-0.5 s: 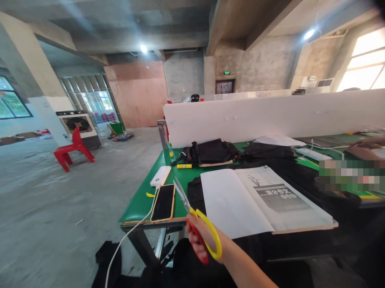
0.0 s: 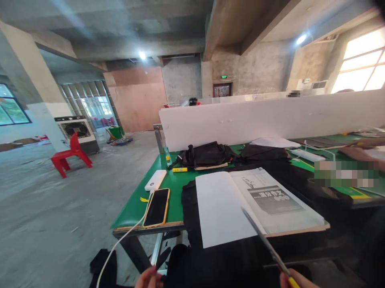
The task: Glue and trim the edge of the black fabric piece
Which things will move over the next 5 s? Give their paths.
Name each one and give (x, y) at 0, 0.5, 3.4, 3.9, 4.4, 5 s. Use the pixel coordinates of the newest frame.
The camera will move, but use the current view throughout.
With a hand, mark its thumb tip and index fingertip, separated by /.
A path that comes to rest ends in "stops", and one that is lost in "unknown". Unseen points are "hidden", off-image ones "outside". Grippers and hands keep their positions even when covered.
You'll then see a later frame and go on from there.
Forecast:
scissors with red and yellow handles: hidden hidden (250, 241) (250, 237) (252, 234) (283, 194)

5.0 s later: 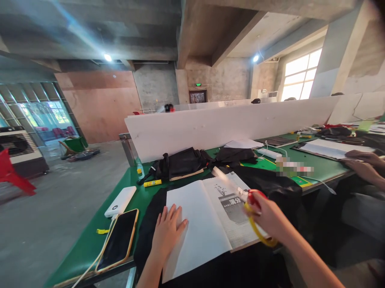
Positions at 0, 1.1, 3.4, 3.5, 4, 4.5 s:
scissors with red and yellow handles: (247, 198) (254, 180) (229, 169) (228, 169) (224, 171) (224, 171)
large black fabric piece: (148, 228) (142, 232) (140, 220) (140, 220) (143, 213) (145, 212)
left hand: (185, 221)/(181, 208) (182, 222)/(178, 209) (172, 222)/(171, 208) stops
right hand: (248, 210)/(248, 202) (261, 184)/(263, 181) (235, 169)/(236, 168) (232, 169)/(233, 167) (178, 188)/(176, 186) (170, 191)/(170, 192)

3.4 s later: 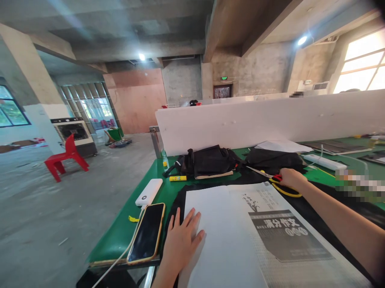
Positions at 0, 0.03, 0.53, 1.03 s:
large black fabric piece: (169, 220) (169, 220) (172, 213) (173, 211)
right hand: (279, 179)/(281, 177) (275, 177)/(277, 175) (207, 190)/(204, 187) (197, 192)/(197, 192)

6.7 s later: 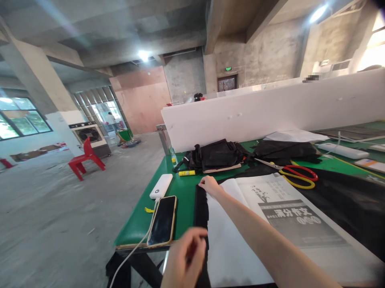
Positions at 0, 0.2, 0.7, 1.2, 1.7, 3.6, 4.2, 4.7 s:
large black fabric piece: (201, 214) (203, 224) (204, 232) (205, 228) (205, 231) (204, 234) (205, 229) (199, 229)
yellow glue stick: (186, 173) (186, 173) (186, 173) (183, 172) (199, 164) (214, 175) stops
yellow glue stick: hidden hidden hidden hidden hidden (266, 143) (210, 167) (207, 172)
right hand: (198, 184)/(201, 186) (198, 183)/(201, 185) (199, 176)/(201, 175) (185, 173)/(186, 170) (197, 166)/(197, 168) (271, 141)/(269, 141) (217, 162)/(215, 167) (211, 168)/(209, 170)

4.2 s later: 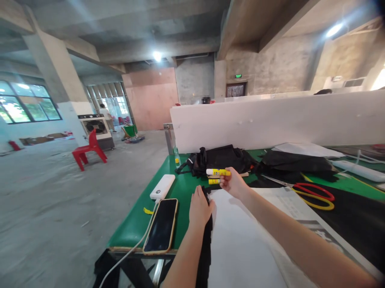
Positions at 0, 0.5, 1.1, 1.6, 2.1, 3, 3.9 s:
large black fabric piece: (207, 240) (200, 239) (197, 237) (201, 232) (202, 226) (200, 227) (194, 229)
yellow glue stick: (218, 172) (214, 177) (209, 179) (208, 183) (212, 179) (207, 183) (205, 184)
left hand: (210, 200)/(201, 187) (195, 195)/(194, 186) (191, 193)/(195, 187) (199, 187)/(192, 184) (203, 185)/(200, 183) (198, 191)/(192, 184) (192, 189)/(194, 188)
right hand: (226, 168)/(224, 173) (219, 173)/(216, 175) (207, 184)/(206, 176) (206, 185)/(207, 179) (210, 180)/(210, 175) (205, 183)/(207, 186) (202, 185)/(205, 189)

